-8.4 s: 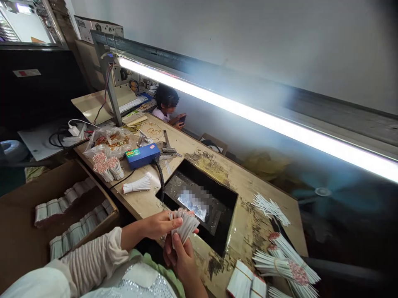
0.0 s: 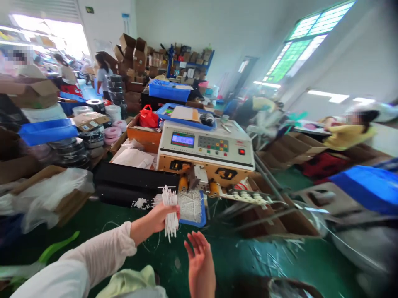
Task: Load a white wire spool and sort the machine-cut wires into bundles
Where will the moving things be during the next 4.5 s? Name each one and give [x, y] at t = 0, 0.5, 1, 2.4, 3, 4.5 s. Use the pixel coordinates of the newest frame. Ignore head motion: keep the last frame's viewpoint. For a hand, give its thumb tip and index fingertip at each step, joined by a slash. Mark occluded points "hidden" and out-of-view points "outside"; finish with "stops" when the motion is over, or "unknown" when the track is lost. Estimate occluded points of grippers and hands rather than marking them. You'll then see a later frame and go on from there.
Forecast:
bundle of white cut wires: [170, 210] [231, 267] outside hidden hidden hidden
left hand: [181, 208]/[178, 208] [251, 295]/[241, 260] outside unknown
right hand: [208, 245]/[199, 236] [245, 276]/[230, 258] outside unknown

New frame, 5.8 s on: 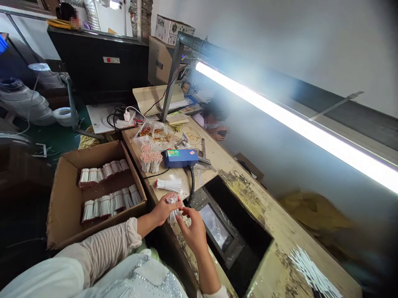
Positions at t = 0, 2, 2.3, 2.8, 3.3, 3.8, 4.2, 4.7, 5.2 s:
bundle of white cut wires: [173, 207] [180, 217] [181, 223] [179, 229] [179, 230] [176, 229] [175, 225] [167, 220] [166, 213]
single white wire: hidden hidden hidden hidden hidden hidden hidden [186, 214] [197, 219]
left hand: [184, 203]/[180, 202] [192, 220]/[196, 218] [193, 227]/[191, 229] [192, 237]/[192, 233] [193, 239]/[195, 236] [188, 236]/[194, 227] [187, 234]/[193, 221] [181, 223]/[179, 219] [177, 214]/[176, 212]
right hand: [179, 216]/[180, 210] [182, 230]/[183, 227] [193, 223]/[195, 226] [192, 226]/[190, 226] [188, 227]/[186, 226] [187, 226]/[184, 224] [183, 222]/[181, 221] [192, 209]/[191, 209] [205, 215]/[202, 215]

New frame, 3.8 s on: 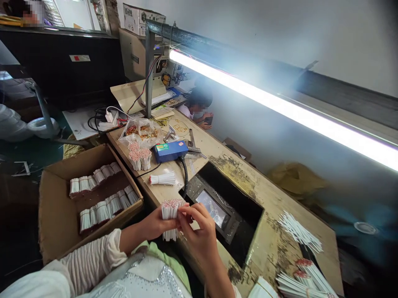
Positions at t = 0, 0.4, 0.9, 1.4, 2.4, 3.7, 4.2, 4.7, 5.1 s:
bundle of white cut wires: [171, 219] [170, 216] [163, 212] [161, 206] [165, 212] [166, 209] [168, 211] [182, 209] [178, 198]
single white wire: hidden hidden [180, 203] [191, 206] [214, 203] [226, 195] [246, 202] hidden hidden
left hand: [183, 223]/[188, 213] [182, 221]/[187, 208] [176, 212]/[175, 209] [172, 205]/[172, 204] [176, 206]/[172, 207] [177, 204]/[174, 205] [181, 210]/[177, 206] [194, 208]/[192, 205] [190, 207]/[189, 198]
right hand: [182, 213]/[178, 213] [177, 211]/[175, 211] [184, 197]/[185, 198] [198, 200]/[196, 201] [215, 197]/[212, 201] [227, 193]/[225, 194] [258, 200]/[253, 201] [268, 189]/[264, 186] [183, 205]/[181, 204]

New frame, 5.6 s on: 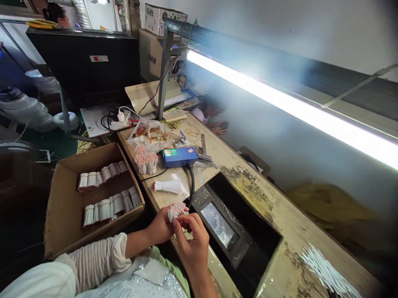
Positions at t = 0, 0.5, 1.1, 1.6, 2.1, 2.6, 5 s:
bundle of white cut wires: [177, 214] [175, 225] [168, 221] [169, 221] [175, 224] [183, 226] hidden
single white wire: hidden [228, 212] [225, 221] [224, 221] [244, 224] hidden hidden
left hand: [187, 226]/[188, 212] [189, 228]/[187, 222] [181, 220]/[179, 216] [182, 220]/[179, 216] unknown
right hand: [177, 221]/[175, 222] [239, 215]/[241, 217] [225, 217]/[226, 221] [222, 218]/[225, 221] [255, 225]/[252, 229] unknown

